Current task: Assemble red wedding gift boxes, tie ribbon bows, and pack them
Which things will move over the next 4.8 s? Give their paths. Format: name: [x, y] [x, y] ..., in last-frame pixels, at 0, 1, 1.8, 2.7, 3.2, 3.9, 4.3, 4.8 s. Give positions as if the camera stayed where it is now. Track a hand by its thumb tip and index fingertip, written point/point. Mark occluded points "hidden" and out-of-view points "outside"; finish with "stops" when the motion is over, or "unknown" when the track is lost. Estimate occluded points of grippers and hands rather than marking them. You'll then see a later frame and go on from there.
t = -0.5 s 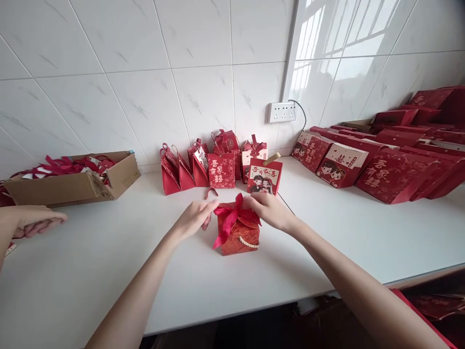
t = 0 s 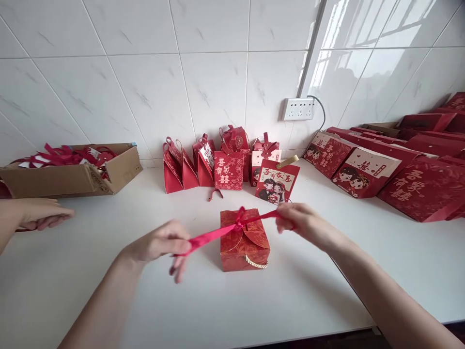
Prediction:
red patterned gift box with gold cord handle: [243, 242] [243, 242] [249, 242] [249, 240] [251, 243] [257, 242] stops
red satin ribbon: [239, 225] [246, 225] [247, 231] [245, 232] [247, 229] [250, 227] [249, 230] [250, 236]
left hand: [190, 246]/[168, 272] [175, 150]/[179, 184] [244, 214]/[243, 221] [240, 215]/[240, 221] [242, 217]/[242, 221] [247, 221]/[243, 225] [247, 224]/[245, 225] [245, 225]/[243, 227]
right hand: [279, 204]/[293, 220] [276, 169]/[291, 195] [254, 217]/[252, 222] [251, 220]/[251, 222] [254, 224]/[253, 223] [283, 198]/[290, 208] [282, 206]/[290, 219] [315, 194]/[310, 191]

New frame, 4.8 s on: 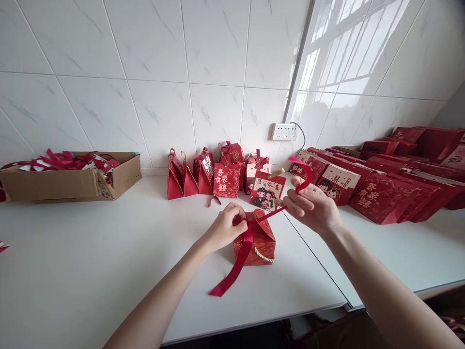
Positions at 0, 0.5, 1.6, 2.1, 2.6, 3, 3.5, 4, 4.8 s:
red patterned gift box with gold cord handle: [255, 240] [259, 241] [265, 229] [263, 206] [260, 200] [264, 195] [263, 199] [261, 201] [257, 217]
red satin ribbon: [251, 226] [260, 229] [273, 180] [248, 138] [258, 140] [256, 138] [257, 145] [255, 150] [247, 167]
left hand: [244, 223]/[243, 224] [243, 245]/[256, 239] [266, 222]/[263, 219] [238, 147]/[235, 149] [237, 148]/[239, 136] [248, 152]/[260, 150] [255, 155]/[265, 159] [250, 148]/[247, 151] [238, 165]/[256, 158]
right hand: [295, 189]/[293, 190] [287, 165]/[288, 164] [267, 139]/[263, 140] [253, 144]/[248, 138] [260, 146]/[258, 149] [260, 153]/[260, 149] [260, 150]/[250, 151] [265, 159]/[264, 156] [250, 174]/[244, 165]

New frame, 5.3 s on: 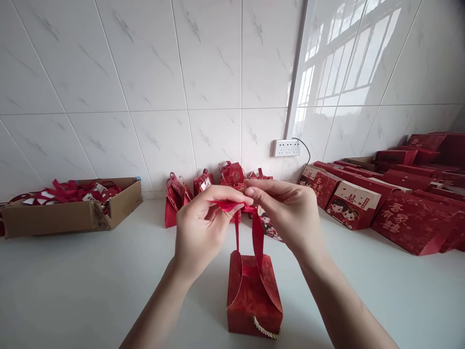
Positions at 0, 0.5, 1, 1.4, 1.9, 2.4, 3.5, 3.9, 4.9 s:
red patterned gift box with gold cord handle: [254, 297] [258, 318] [266, 332] [270, 341] outside [265, 319] [261, 310] [260, 337] outside
red satin ribbon: [246, 211] [248, 235] [258, 240] [275, 241] [290, 251] [259, 260] [261, 285] [256, 308] [249, 309]
left hand: [235, 201]/[243, 201] [241, 211]/[239, 206] [262, 222]/[259, 220] [272, 231]/[274, 235] [280, 238]/[282, 240] [198, 238]/[191, 234] [239, 290]/[223, 310] [229, 321]/[209, 344] [233, 332]/[230, 321]
right hand: [248, 187]/[243, 185] [255, 215]/[247, 236] [263, 225]/[276, 232] [275, 240]/[290, 234] [307, 236]/[286, 232] [356, 255]/[371, 256] [282, 288]/[285, 310] [285, 312]/[301, 322] [257, 301]/[257, 321]

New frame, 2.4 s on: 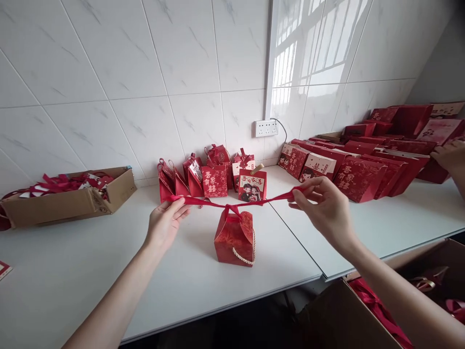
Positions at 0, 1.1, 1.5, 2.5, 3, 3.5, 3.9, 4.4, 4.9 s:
red patterned gift box with gold cord handle: [235, 238] [236, 241] [235, 254] [238, 259] [238, 261] [239, 261] [240, 262] [241, 266] [241, 268]
red satin ribbon: [232, 207] [236, 227] [233, 240] [227, 239] [229, 235] [231, 236] [232, 234] [234, 237] [235, 239]
left hand: [187, 199]/[182, 199] [221, 231]/[211, 246] [214, 248]/[202, 265] [216, 251]/[215, 249] [228, 230]/[229, 237] [233, 224]/[229, 228] [227, 238]/[231, 241] [235, 234]/[239, 247] [232, 236]/[239, 243]
right hand: [291, 191]/[302, 192] [249, 224]/[254, 241] [251, 236]/[264, 245] [232, 232]/[232, 244] [233, 235]/[239, 222] [232, 240]/[240, 226] [236, 235]/[244, 228] [242, 231]/[241, 234] [239, 246]/[237, 243]

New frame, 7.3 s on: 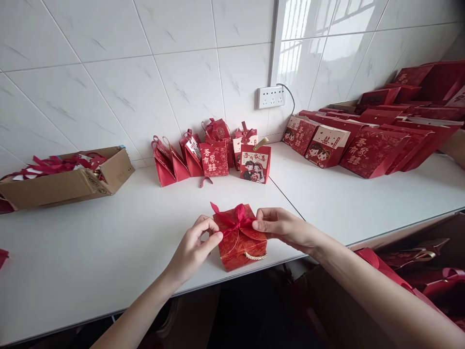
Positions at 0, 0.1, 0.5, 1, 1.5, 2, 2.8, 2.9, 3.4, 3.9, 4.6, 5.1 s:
red patterned gift box with gold cord handle: [240, 240] [241, 241] [242, 240] [242, 241] [242, 241] [242, 244] [238, 229] [227, 226] stops
red satin ribbon: [238, 222] [237, 222] [238, 225] [237, 223] [239, 226] [241, 230] [236, 218] [226, 215] [222, 211] stops
left hand: [222, 231]/[215, 242] [221, 231]/[214, 242] [221, 232]/[211, 244] [219, 225]/[211, 244] [220, 230]/[209, 246] [219, 225]/[212, 240] [226, 234]/[216, 199] [203, 215]/[195, 195] [216, 208]/[218, 210] [220, 210]/[220, 215] stops
right hand: [250, 225]/[263, 229] [254, 223]/[265, 228] [260, 220]/[268, 228] [248, 207]/[272, 228] [260, 216]/[274, 234] [264, 233]/[276, 258] [267, 256]/[261, 227] [265, 293]/[252, 263] [236, 216]/[243, 238] [240, 220]/[248, 240] [218, 250]/[222, 275] [239, 217]/[246, 237]

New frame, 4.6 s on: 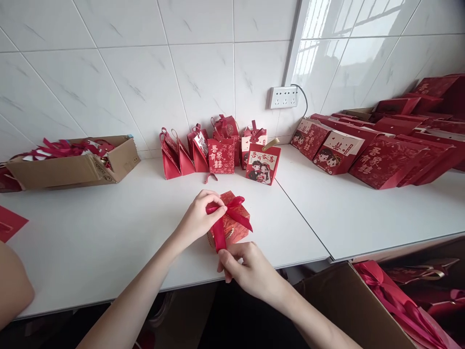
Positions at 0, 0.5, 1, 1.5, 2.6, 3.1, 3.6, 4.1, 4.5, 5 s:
red patterned gift box with gold cord handle: [230, 223] [229, 223] [227, 223] [228, 224] [227, 225] [230, 226] [231, 223] [242, 222] [278, 232] [333, 251]
red satin ribbon: [227, 211] [228, 210] [224, 208] [224, 208] [223, 209] [229, 212] [230, 216] [240, 221] [280, 241] [357, 276]
left hand: [224, 206]/[223, 209] [225, 208]/[225, 211] [210, 199]/[207, 205] [211, 207]/[206, 217] [208, 211]/[195, 224] [207, 212]/[207, 233] [239, 252]/[234, 270] [209, 219]/[208, 225] [260, 239]/[256, 247] [357, 316]/[392, 339]
right hand: [221, 247]/[224, 273] [245, 216]/[250, 237] [259, 196]/[258, 215] [231, 192]/[246, 203] [233, 196]/[245, 209] [241, 197]/[249, 207] [236, 241]/[226, 189] [248, 243]/[249, 193] [284, 252]/[305, 208] [342, 269]/[445, 260]

